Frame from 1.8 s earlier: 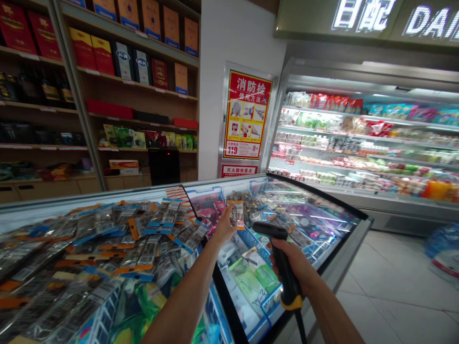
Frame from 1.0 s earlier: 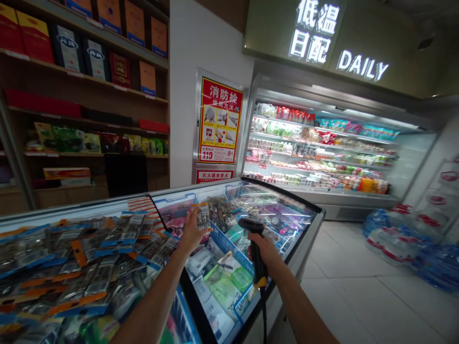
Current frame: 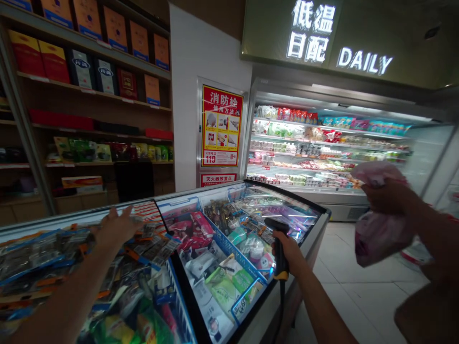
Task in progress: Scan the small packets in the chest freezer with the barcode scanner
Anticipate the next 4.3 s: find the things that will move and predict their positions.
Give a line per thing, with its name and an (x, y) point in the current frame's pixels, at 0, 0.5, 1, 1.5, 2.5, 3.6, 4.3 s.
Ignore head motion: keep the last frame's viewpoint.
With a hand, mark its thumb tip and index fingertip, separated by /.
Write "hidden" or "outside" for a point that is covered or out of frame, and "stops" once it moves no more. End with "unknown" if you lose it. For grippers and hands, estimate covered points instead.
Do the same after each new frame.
black and yellow barcode scanner: (279, 247) (296, 251) (293, 245) (282, 241) (269, 252) (239, 271) (257, 265)
small clear packet with orange header: hidden hidden hidden hidden (222, 245) (204, 227) (172, 219)
left hand: (143, 217)/(130, 207) (253, 231)/(250, 218) (263, 236)/(256, 223) (238, 218)/(238, 216) (217, 234)/(215, 228) (204, 225)/(203, 224) (177, 218)/(176, 216)
right hand: (272, 231)/(272, 238) (288, 236)/(290, 242) (286, 230)/(287, 238) (276, 228)/(273, 235) (260, 235)/(258, 245) (231, 249)/(230, 259) (249, 246)/(249, 254)

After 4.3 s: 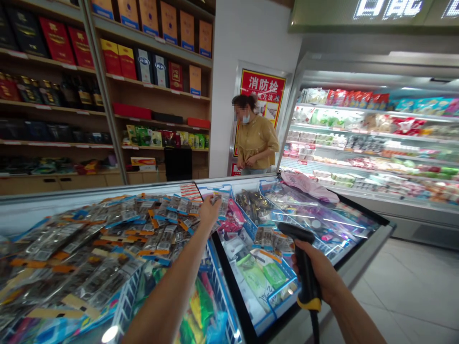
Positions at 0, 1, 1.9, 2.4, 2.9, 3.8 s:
black and yellow barcode scanner: (303, 264) (318, 268) (289, 268) (295, 266) (305, 263) (332, 274)
small clear packet of dark snacks: hidden (264, 239) (246, 211) (227, 208) (209, 206) hidden
left hand: (218, 200)/(217, 198) (263, 231)/(254, 223) (247, 211)/(243, 210) unknown
right hand: (294, 241)/(292, 249) (309, 246)/(308, 253) (278, 245)/(277, 254) (284, 243)/(282, 252) (296, 242)/(294, 249) (321, 251)/(318, 257)

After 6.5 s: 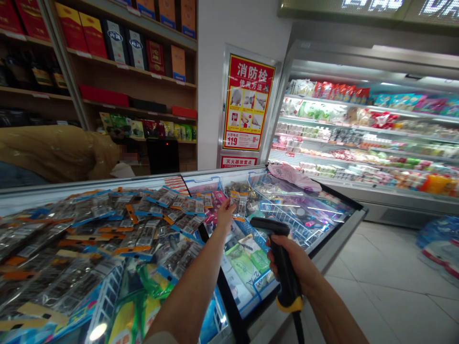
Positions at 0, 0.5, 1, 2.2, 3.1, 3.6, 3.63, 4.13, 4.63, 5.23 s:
black and yellow barcode scanner: (280, 260) (289, 251) (291, 249) (323, 259) (295, 254) (278, 261) (278, 259) (282, 246) (281, 238) (239, 227)
small clear packet with orange header: (232, 202) (225, 201) (179, 195) hidden hidden hidden hidden hidden hidden hidden
small clear packet with blue header: hidden hidden hidden (269, 230) (246, 204) (237, 201) (237, 201) (229, 196) (174, 199) hidden
right hand: (271, 235)/(269, 243) (280, 230)/(279, 238) (282, 229)/(281, 236) (314, 237)/(311, 243) (286, 232)/(283, 239) (268, 236)/(266, 245) (268, 236)/(266, 245) (274, 227)/(272, 235) (272, 221)/(271, 227) (235, 210)/(233, 215)

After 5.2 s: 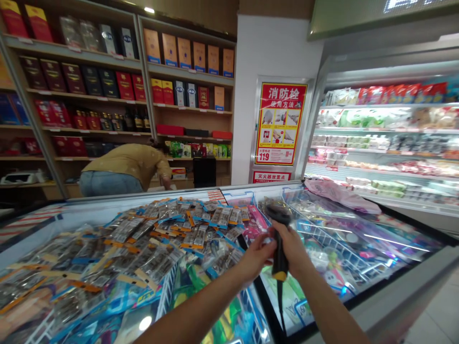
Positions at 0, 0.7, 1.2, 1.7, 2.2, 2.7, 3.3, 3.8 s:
black and yellow barcode scanner: (279, 239) (188, 241) (186, 247) (220, 238) (226, 232) (229, 218) (250, 245) (250, 245)
small clear packet with blue header: (227, 259) (227, 259) (230, 271) (259, 231) (262, 237) (263, 233) (298, 226) (300, 225)
left hand: (272, 238)/(273, 235) (187, 232)/(197, 238) (191, 231)/(199, 241) (224, 228)/(227, 237) (231, 222)/(234, 231) (234, 207)/(236, 219) (255, 237)/(259, 252) (257, 239)/(256, 253)
right hand: (274, 222)/(272, 227) (239, 257)/(244, 255) (235, 251)/(237, 247) (259, 237)/(258, 229) (263, 250)/(260, 233) (260, 237)/(263, 226) (307, 218)/(300, 216) (309, 218)/(300, 216)

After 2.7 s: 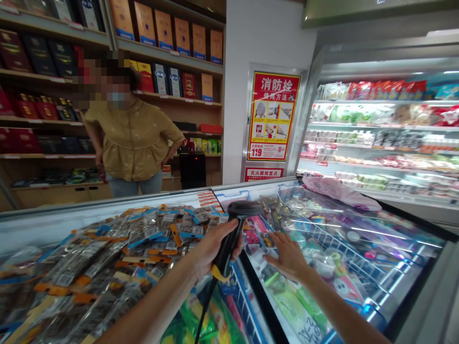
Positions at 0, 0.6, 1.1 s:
black and yellow barcode scanner: (231, 236) (264, 278) (264, 277)
small clear packet with blue header: (268, 244) (309, 233) (312, 231)
left hand: (238, 222)/(241, 236) (272, 267)/(276, 284) (274, 268)/(273, 286)
right hand: (267, 250)/(268, 235) (319, 224)/(311, 221) (322, 223)/(311, 221)

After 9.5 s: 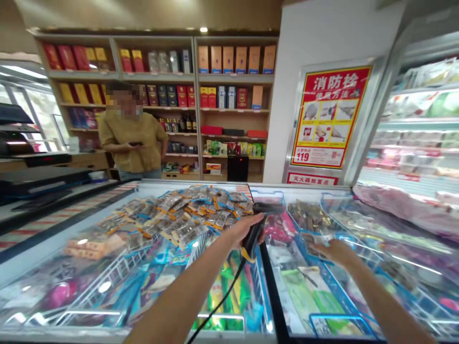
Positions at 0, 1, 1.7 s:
black and yellow barcode scanner: (256, 229) (260, 252) (263, 252)
small clear packet with blue header: (316, 242) (313, 217) (316, 217)
left hand: (263, 213)/(265, 226) (270, 237)/(271, 253) (274, 239)/(275, 253)
right hand: (315, 244)/(331, 250) (319, 217)/(317, 215) (326, 215)/(319, 212)

